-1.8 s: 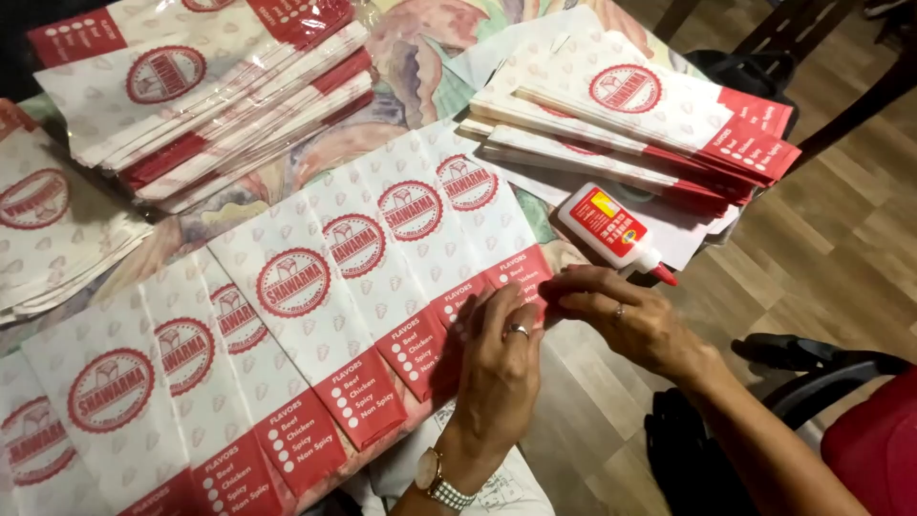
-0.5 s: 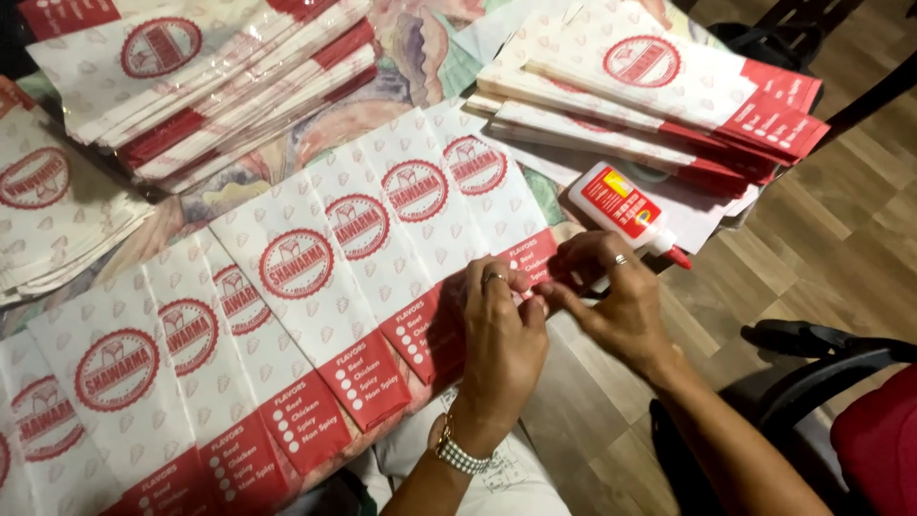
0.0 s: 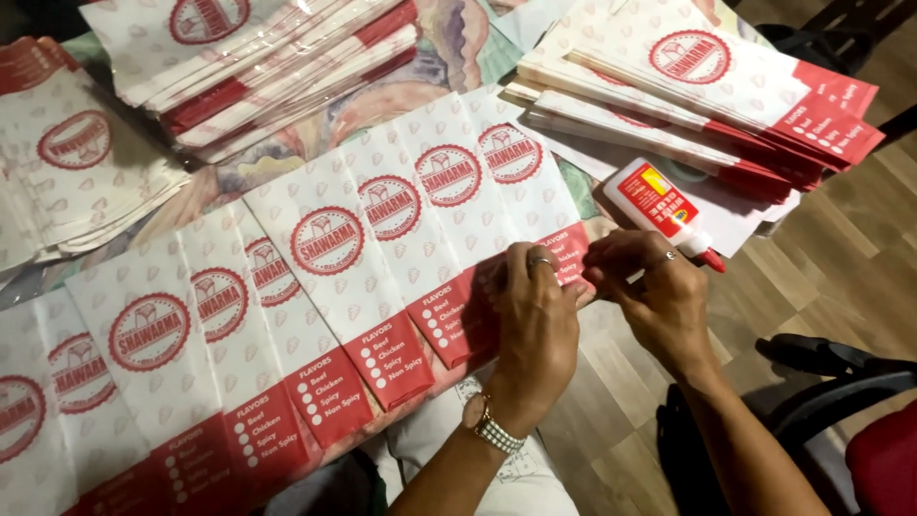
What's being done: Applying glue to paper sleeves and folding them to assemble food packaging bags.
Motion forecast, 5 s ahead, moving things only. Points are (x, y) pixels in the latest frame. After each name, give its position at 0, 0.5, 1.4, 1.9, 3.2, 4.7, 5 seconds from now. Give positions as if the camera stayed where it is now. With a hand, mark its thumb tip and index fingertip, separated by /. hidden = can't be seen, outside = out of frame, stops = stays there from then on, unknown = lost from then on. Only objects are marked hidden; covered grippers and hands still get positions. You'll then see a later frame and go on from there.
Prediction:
left hand: (585, 288)/(563, 281) (518, 325)/(516, 306) (516, 328)/(508, 324) (514, 326)/(499, 317) (448, 369)/(454, 364) (443, 353)/(426, 355) (446, 356)/(431, 349)
right hand: (580, 270)/(594, 258) (556, 311)/(557, 284) (539, 311)/(548, 316) (524, 310)/(531, 291) (488, 367)/(483, 356) (458, 348)/(466, 322) (465, 341)/(466, 327)

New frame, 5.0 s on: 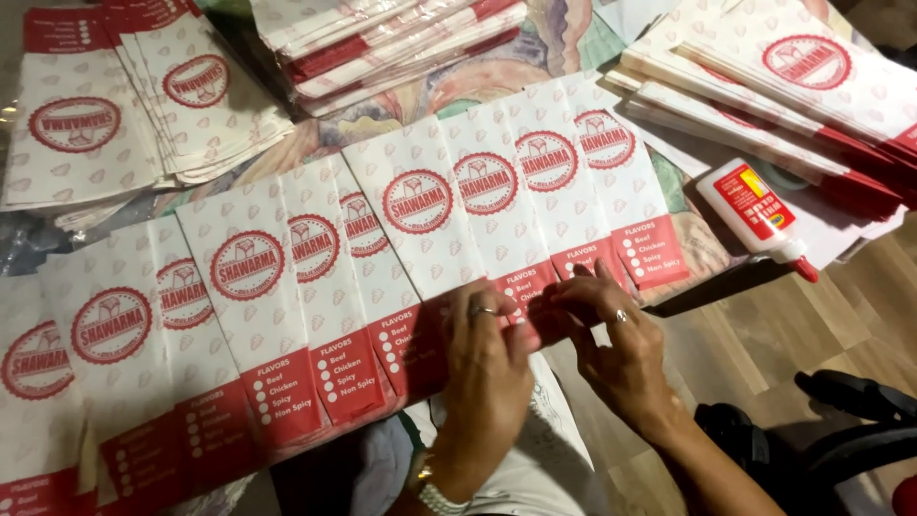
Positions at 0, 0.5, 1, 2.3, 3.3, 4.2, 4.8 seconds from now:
left hand: (524, 326)/(513, 317) (536, 352)/(525, 339) (462, 371)/(453, 369) (447, 363)/(432, 350) (388, 400)/(380, 385) (384, 384)/(368, 388) (354, 392)/(367, 381)
right hand: (552, 311)/(558, 297) (573, 307)/(566, 288) (492, 372)/(480, 352) (478, 346)/(483, 329) (423, 399)/(406, 379) (405, 376)/(419, 376) (417, 365)/(420, 365)

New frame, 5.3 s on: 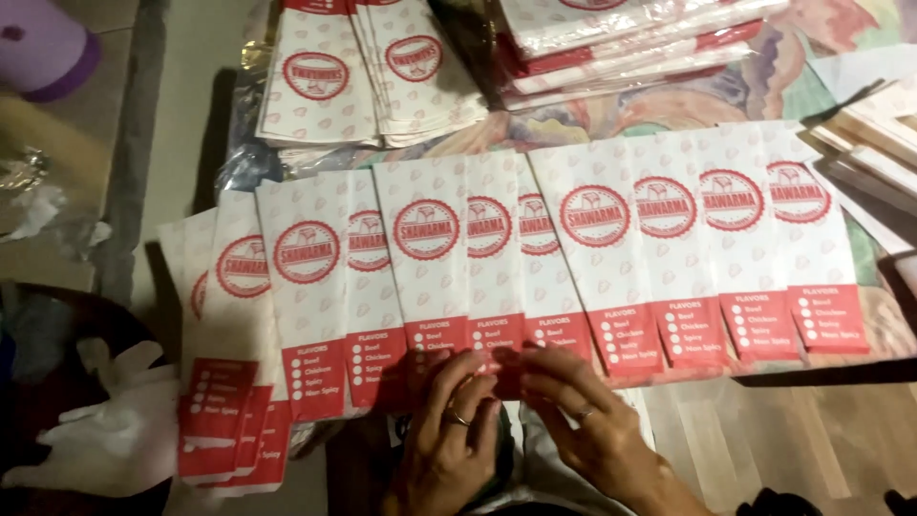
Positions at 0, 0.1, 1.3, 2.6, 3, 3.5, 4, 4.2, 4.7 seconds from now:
left hand: (491, 395)/(492, 380) (486, 397)/(484, 380) (474, 373)/(465, 380) (420, 402)/(416, 384) (429, 411)/(418, 396) (419, 391)/(414, 407) (408, 384)/(398, 379) (412, 383)/(388, 377) (357, 419)/(362, 408)
right hand: (530, 400)/(523, 379) (521, 400)/(515, 382) (511, 378)/(523, 377) (448, 406)/(438, 383) (445, 419)/(438, 399) (460, 390)/(460, 395) (445, 392)/(450, 385) (438, 397)/(454, 378) (466, 382)/(445, 378)

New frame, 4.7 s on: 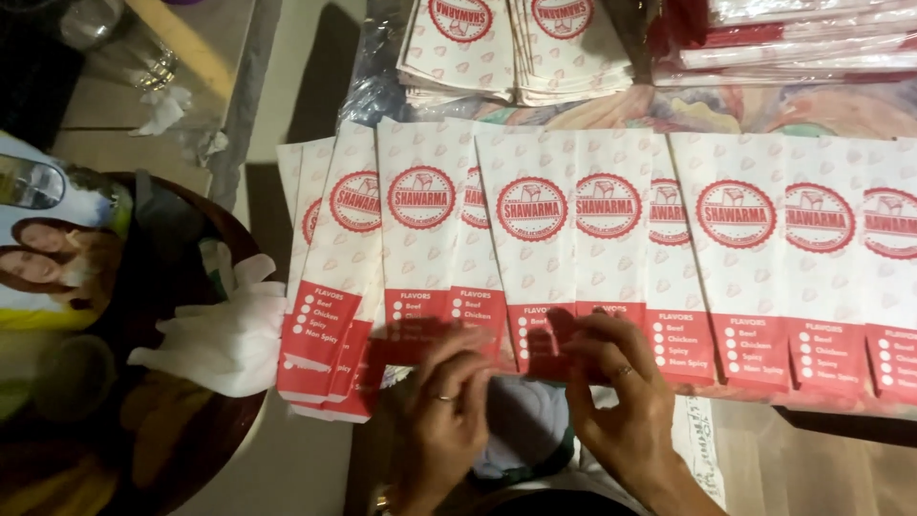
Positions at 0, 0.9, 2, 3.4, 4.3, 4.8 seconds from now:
left hand: (481, 368)/(485, 359) (447, 371)/(441, 357) (448, 345)/(434, 341) (390, 366)/(390, 354) (392, 351)/(385, 332) (380, 339)/(389, 330)
right hand: (581, 356)/(567, 346) (487, 374)/(478, 361) (464, 359)/(496, 350) (424, 371)/(413, 357) (410, 355)/(390, 338) (449, 384)/(420, 356)

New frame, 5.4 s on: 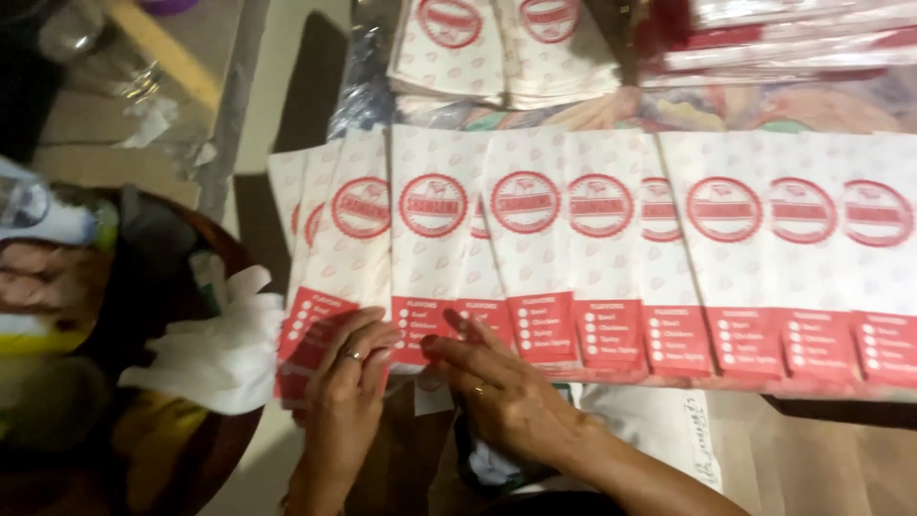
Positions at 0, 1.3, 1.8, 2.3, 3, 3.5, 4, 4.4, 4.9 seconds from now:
bunch of red and white shawarma paper sleeves: (659, 255) (682, 242) (669, 231) (695, 248) (627, 231) (635, 241) (699, 259) (739, 265) (742, 259)
left hand: (378, 342)/(395, 331) (674, 264)/(617, 201) (655, 242)/(594, 188) (664, 250)/(631, 210) (596, 242)/(591, 231) (635, 239)/(584, 199) (581, 250)/(572, 181) (563, 227)/(618, 168) (580, 229)/(655, 205)
right hand: (460, 380)/(431, 360) (764, 316)/(806, 254) (737, 278)/(794, 208) (709, 282)/(752, 194) (785, 270)/(776, 245) (732, 339)/(832, 239) (772, 297)/(793, 257) (821, 286)/(825, 279) (914, 275)/(887, 246)

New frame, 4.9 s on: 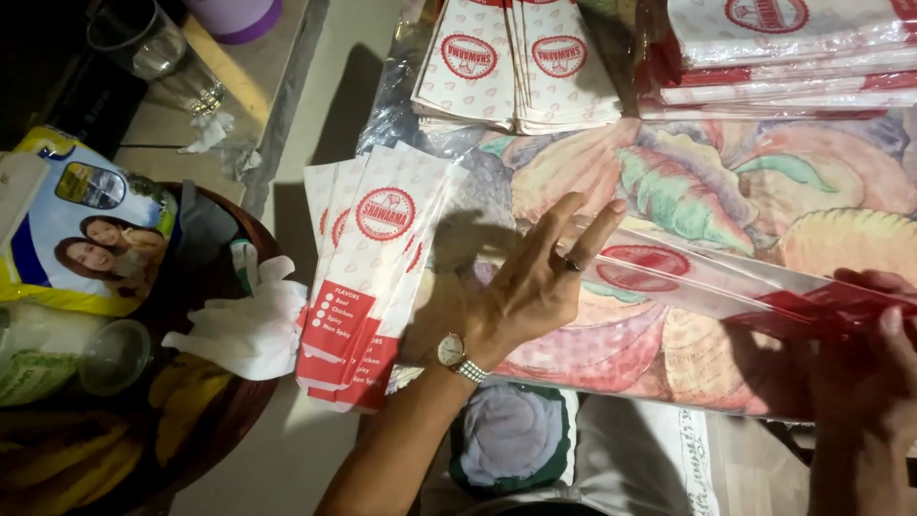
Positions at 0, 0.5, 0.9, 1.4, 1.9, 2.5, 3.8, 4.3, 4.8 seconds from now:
bunch of red and white shawarma paper sleeves: (716, 284) (759, 305) (722, 292) (709, 280) (692, 279) (706, 278) (701, 272) (686, 268) (685, 274)
left hand: (560, 245)/(612, 222) (577, 267)/(595, 207) (595, 264)/(587, 183) (612, 262)/(580, 167) (607, 274)/(568, 166) (595, 273)/(568, 168) (611, 242)/(581, 168) (597, 250)/(572, 172) (592, 255)/(565, 165)
right hand: (885, 310)/(866, 282) outside (898, 338)/outside (863, 335)/(855, 337) (842, 346)/(828, 319) (899, 352)/outside (876, 306)/(916, 320) (818, 312)/(855, 299) (810, 309)/(825, 298)

